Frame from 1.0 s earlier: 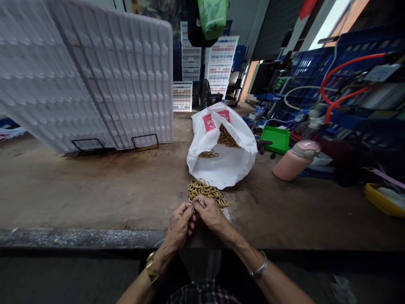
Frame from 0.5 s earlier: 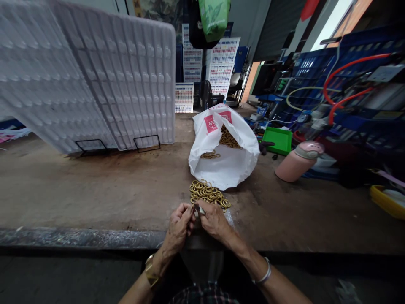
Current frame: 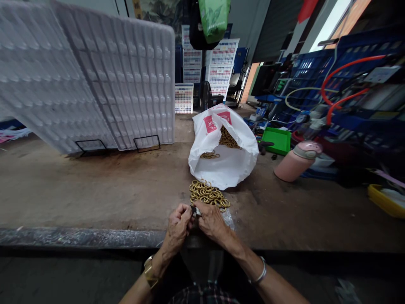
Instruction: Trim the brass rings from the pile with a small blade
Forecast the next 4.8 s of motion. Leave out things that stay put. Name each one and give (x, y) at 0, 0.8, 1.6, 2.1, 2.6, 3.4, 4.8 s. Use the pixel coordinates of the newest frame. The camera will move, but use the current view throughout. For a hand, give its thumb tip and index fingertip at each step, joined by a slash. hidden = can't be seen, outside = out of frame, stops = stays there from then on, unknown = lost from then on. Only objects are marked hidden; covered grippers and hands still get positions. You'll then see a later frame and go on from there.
small blade with white-wrapped handle: (197, 212) (207, 193) (216, 183) (211, 194) (208, 200) (207, 206) (230, 196)
brass ring: hidden hidden (209, 184) (201, 200) (197, 207) (199, 206) hidden
left hand: (191, 207)/(190, 216) (188, 209)/(189, 219) (188, 207)/(185, 213) (196, 207)/(193, 203) (197, 206)/(198, 208) (198, 204)/(197, 212) (178, 187)/(176, 196)
right hand: (201, 215)/(194, 214) (209, 197)/(203, 194) (211, 182)/(209, 182) (203, 199)/(202, 199) (199, 203)/(199, 205) (205, 207)/(200, 210) (233, 200)/(225, 196)

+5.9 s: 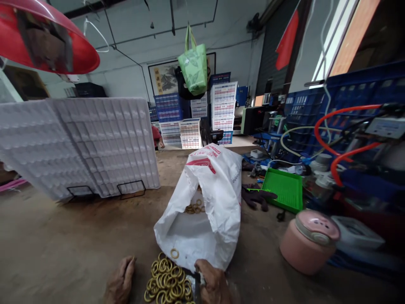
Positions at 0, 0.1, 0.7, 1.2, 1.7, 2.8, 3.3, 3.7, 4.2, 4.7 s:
small blade with white-wrapped handle: (199, 277) (197, 277) (200, 270) (206, 267) outside outside outside outside (181, 240) (182, 241)
brass ring: (175, 253) (175, 253) (175, 253) (175, 253) (175, 253) (175, 253) (175, 253) (175, 253) (176, 249) (178, 246)
left hand: (133, 263)/(135, 261) (134, 263)/(136, 262) (134, 261)/(135, 270) (128, 260)/(133, 265) outside outside outside outside outside outside
right hand: (202, 282)/(195, 277) (205, 286)/(195, 277) (210, 280)/(198, 266) (207, 272)/(200, 263) outside outside outside outside (179, 246)/(182, 242) (179, 245)/(180, 244)

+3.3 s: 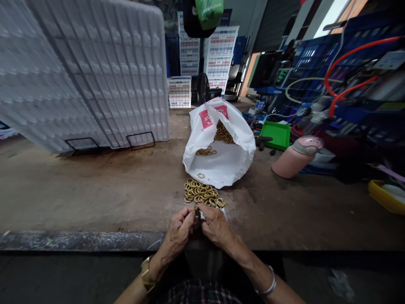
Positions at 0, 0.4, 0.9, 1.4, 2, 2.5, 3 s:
small blade with white-wrapped handle: (201, 215) (201, 205) (204, 170) (206, 170) (202, 199) (201, 204) (202, 204)
brass ring: (196, 210) (195, 215) (184, 218) hidden hidden hidden hidden
brass ring: (201, 175) (201, 175) (201, 174) (202, 173) (194, 208) stops
left hand: (196, 212)/(196, 220) (196, 217)/(198, 224) (185, 210)/(187, 220) (180, 206)/(180, 213) (191, 209)/(195, 205) (191, 209)/(193, 210) (191, 209)/(191, 214)
right hand: (206, 221)/(196, 216) (208, 210)/(200, 207) (203, 173)/(204, 172) (204, 172)/(203, 173) (193, 207)/(193, 206) (191, 202)/(193, 209) (195, 204)/(192, 208)

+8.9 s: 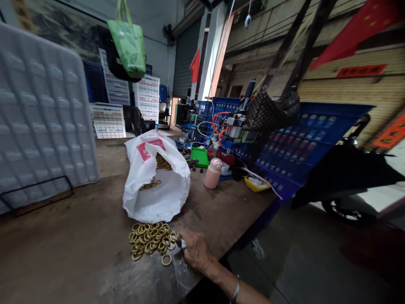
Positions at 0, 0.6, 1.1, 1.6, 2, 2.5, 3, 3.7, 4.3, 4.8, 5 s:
small blade with white-wrapped handle: (182, 244) (184, 242) (179, 240) (182, 235) (173, 254) (166, 251) (165, 250) (170, 243) (177, 231) (177, 236) (168, 251)
brass ring: hidden hidden (173, 237) (174, 236) (161, 257) (156, 262) (152, 267) (152, 281) (142, 296) hidden hidden
brass ring: hidden hidden hidden hidden hidden hidden hidden hidden (172, 244) (168, 246) (161, 266)
right hand: (186, 246)/(180, 240) (189, 243)/(180, 240) (178, 243)/(174, 234) (178, 236)/(173, 234) (163, 256)/(162, 264) (156, 255)/(160, 263) (156, 254)/(153, 261) (174, 247)/(166, 243) (175, 233)/(174, 230) (170, 242)/(170, 245) (160, 264)/(162, 263)

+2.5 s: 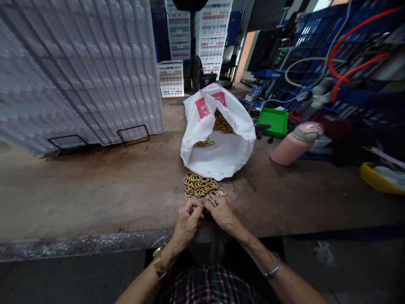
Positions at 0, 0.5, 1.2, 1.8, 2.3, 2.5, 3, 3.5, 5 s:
small blade with white-wrapped handle: (213, 201) (213, 200) (217, 197) (225, 190) (225, 194) (215, 202) (213, 204) (211, 208) (202, 208)
brass ring: (203, 204) (200, 207) (200, 216) (192, 221) hidden hidden hidden hidden hidden
brass ring: hidden hidden hidden (218, 199) (215, 198) (207, 209) (205, 214) (200, 211) (196, 214)
left hand: (203, 205)/(202, 210) (198, 208)/(200, 212) (200, 215)/(199, 224) (193, 206)/(194, 214) (205, 209)/(206, 202) (205, 212)/(211, 205) (202, 214)/(205, 214) (199, 208)/(200, 214) (195, 214)/(195, 223)
right hand: (204, 200)/(206, 207) (204, 199)/(201, 203) (221, 202)/(213, 195) (223, 191)/(222, 189) (217, 196)/(217, 198) (206, 208)/(208, 208) (203, 213)/(204, 211) (200, 206)/(202, 214) (211, 213)/(202, 210)

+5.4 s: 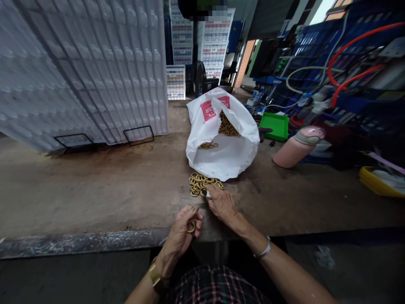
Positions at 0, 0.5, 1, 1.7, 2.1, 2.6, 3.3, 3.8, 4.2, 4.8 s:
small blade with white-wrapped handle: (206, 193) (207, 191) (208, 201) (209, 204) (203, 210) (206, 196) (216, 190) (216, 193) (213, 197) (212, 198)
brass ring: hidden (202, 195) (198, 201) (199, 205) (197, 210) (195, 214) hidden hidden hidden hidden
brass ring: hidden hidden hidden hidden hidden hidden (209, 188) (205, 202) (203, 204) (202, 206)
left hand: (196, 207)/(198, 214) (193, 202)/(191, 208) (196, 200)/(197, 204) (198, 205)/(198, 211) (199, 208)/(199, 216) (193, 207)/(196, 213) (196, 201)/(196, 201) (204, 210)/(206, 201) (204, 204)/(203, 206) (200, 204)/(201, 211)
right hand: (211, 197)/(205, 190) (209, 195)/(204, 190) (200, 198)/(199, 201) (205, 204)/(200, 206) (207, 212)/(201, 209) (209, 198)/(205, 194) (207, 188)/(208, 194) (205, 196)/(208, 199) (203, 198)/(203, 202) (204, 197)/(202, 203)

